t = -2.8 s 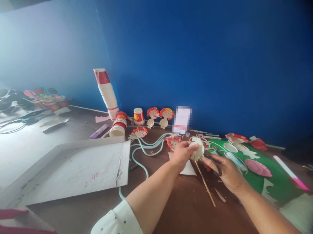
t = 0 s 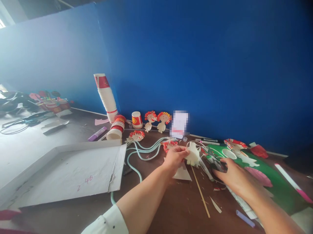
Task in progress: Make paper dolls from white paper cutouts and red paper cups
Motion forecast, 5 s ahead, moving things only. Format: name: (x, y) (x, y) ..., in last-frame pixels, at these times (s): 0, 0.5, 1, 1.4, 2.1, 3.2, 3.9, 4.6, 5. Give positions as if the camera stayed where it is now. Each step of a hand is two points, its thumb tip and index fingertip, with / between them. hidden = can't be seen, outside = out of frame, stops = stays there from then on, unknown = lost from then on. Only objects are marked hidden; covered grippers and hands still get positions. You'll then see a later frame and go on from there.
white paper doll cutout: (193, 155) (194, 155) (188, 150) (189, 152) (189, 149) (188, 148) (183, 147) stops
black-handled scissors: (214, 162) (211, 164) (213, 169) hidden hidden (214, 164) (212, 156) (198, 161) (197, 163)
white marker pen: (206, 170) (206, 170) (206, 170) (203, 165) (211, 153) (196, 170) (196, 170) hidden hidden
left hand: (193, 150)/(189, 152) (193, 149)/(189, 152) (188, 146)/(186, 145) (188, 148)/(185, 147) (188, 150)/(182, 145) (187, 147)/(185, 147) (184, 145)/(181, 145) (188, 145)/(185, 143) (189, 145)/(186, 143)
right hand: (214, 167)/(220, 161) (218, 172)/(217, 172) unknown

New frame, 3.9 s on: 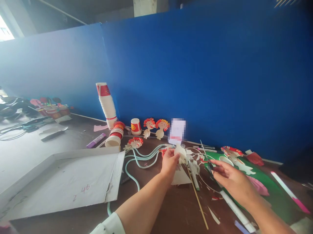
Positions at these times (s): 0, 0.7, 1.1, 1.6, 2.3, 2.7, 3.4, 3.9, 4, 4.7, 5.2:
black-handled scissors: (209, 164) (195, 169) stops
left hand: (182, 152)/(178, 152) (185, 152)/(182, 150) (186, 153)/(183, 150) (186, 154)/(184, 151) (186, 154)/(184, 151) (186, 154)/(183, 151) (186, 155)/(184, 152) stops
right hand: (212, 172)/(210, 162) (194, 174)/(190, 166) (192, 174)/(188, 168) stops

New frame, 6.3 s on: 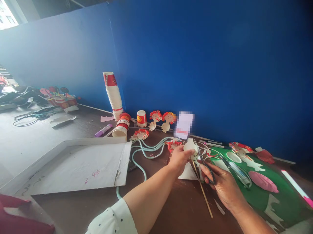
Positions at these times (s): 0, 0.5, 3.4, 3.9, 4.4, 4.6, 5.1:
black-handled scissors: (204, 163) (204, 163) (213, 168) (208, 165) stops
white marker pen: (200, 172) (200, 172) (200, 172) (199, 167) (206, 163) (212, 160) (220, 160)
right hand: (200, 166)/(197, 163) (201, 166)/(197, 164) (225, 174)/(220, 170) (201, 171)/(203, 172) (207, 170)/(206, 166) (210, 167)/(209, 161) (213, 163)/(212, 160)

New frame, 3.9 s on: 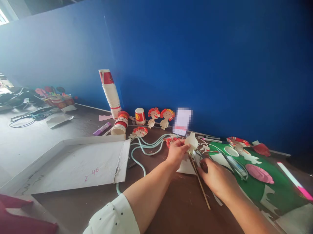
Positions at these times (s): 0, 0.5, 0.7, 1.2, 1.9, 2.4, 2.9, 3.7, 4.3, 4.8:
white paper doll cutout: (191, 142) (192, 143) (193, 143) (193, 142) (200, 147) (206, 152) stops
white marker pen: (197, 161) (204, 157) (209, 155) (217, 154) (218, 151) (220, 153) (218, 153) stops
left hand: (193, 144)/(189, 144) (194, 144)/(190, 144) (195, 145)/(190, 144) (196, 148)/(193, 142) (201, 150)/(191, 146) (202, 149)/(196, 151) (202, 150)/(198, 152) (205, 151)/(198, 151) (203, 152)/(197, 152) (202, 153)/(197, 153)
right hand: (200, 166)/(201, 166) (205, 165)/(205, 161) (208, 161)/(207, 156) (211, 158)/(210, 155) (207, 154)/(209, 156) (206, 154)/(213, 162) (204, 154)/(210, 162) (206, 155)/(211, 163) (207, 156)/(208, 161) (206, 156)/(208, 160)

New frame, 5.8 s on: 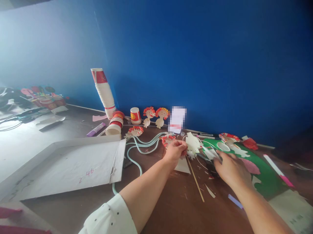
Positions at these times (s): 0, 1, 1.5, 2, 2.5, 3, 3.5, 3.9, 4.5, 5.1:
white paper doll cutout: (193, 145) (191, 144) (191, 144) (191, 143) (188, 141) (186, 139) (185, 138) (185, 137) (185, 137) (187, 138)
black-handled scissors: hidden (211, 157) (212, 149) (204, 153) (194, 158) stops
white marker pen: (216, 155) (214, 165) (214, 170) (214, 170) hidden hidden hidden hidden hidden hidden
left hand: (190, 143)/(185, 146) (189, 143)/(185, 142) (189, 142)/(184, 143) (190, 142)/(185, 143) (187, 139)/(184, 141) (184, 138)/(180, 140) (183, 138)/(180, 139) (181, 138)/(180, 138) (181, 137)/(179, 138) (184, 138)/(181, 141)
right hand: (217, 157)/(216, 151) (212, 162)/(210, 156) (210, 152)/(211, 146) unknown

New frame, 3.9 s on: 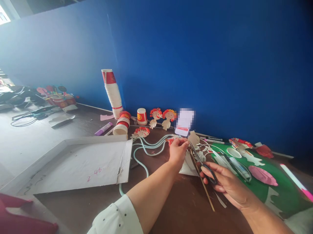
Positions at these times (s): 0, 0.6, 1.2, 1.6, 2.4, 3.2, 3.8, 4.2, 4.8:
white paper doll cutout: (194, 141) (194, 141) (196, 142) (197, 141) (201, 145) stops
left hand: (190, 142)/(188, 141) (189, 140)/(187, 141) (193, 142)/(190, 144) (194, 141)/(190, 145) (197, 144)/(192, 147) stops
right hand: (203, 167)/(199, 167) (203, 166)/(199, 166) (203, 165)/(197, 162) (206, 165)/(201, 166) stops

